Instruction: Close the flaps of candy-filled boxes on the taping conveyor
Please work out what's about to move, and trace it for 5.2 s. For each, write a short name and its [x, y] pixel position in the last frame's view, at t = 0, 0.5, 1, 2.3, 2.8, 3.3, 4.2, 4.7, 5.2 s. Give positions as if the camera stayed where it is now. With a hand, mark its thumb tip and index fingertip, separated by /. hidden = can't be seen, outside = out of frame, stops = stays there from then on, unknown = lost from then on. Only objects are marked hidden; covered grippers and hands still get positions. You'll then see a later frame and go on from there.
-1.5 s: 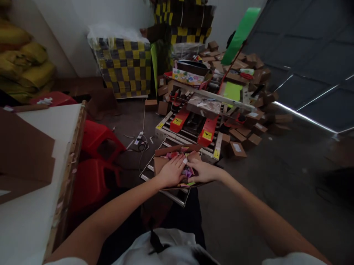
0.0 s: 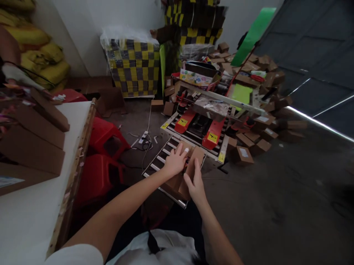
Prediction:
cardboard box of candy: [185, 169] [190, 153] hidden hidden hidden hidden hidden hidden hidden
cardboard box of candy: [25, 156] [25, 156] [25, 156] [2, 230] [128, 195] [193, 177] [185, 172] [185, 181] [185, 176]
left hand: [185, 159]/[187, 150] [190, 148]/[192, 147] outside outside unknown
right hand: [184, 175]/[194, 160] [184, 170]/[187, 151] [128, 161]/[130, 158] unknown

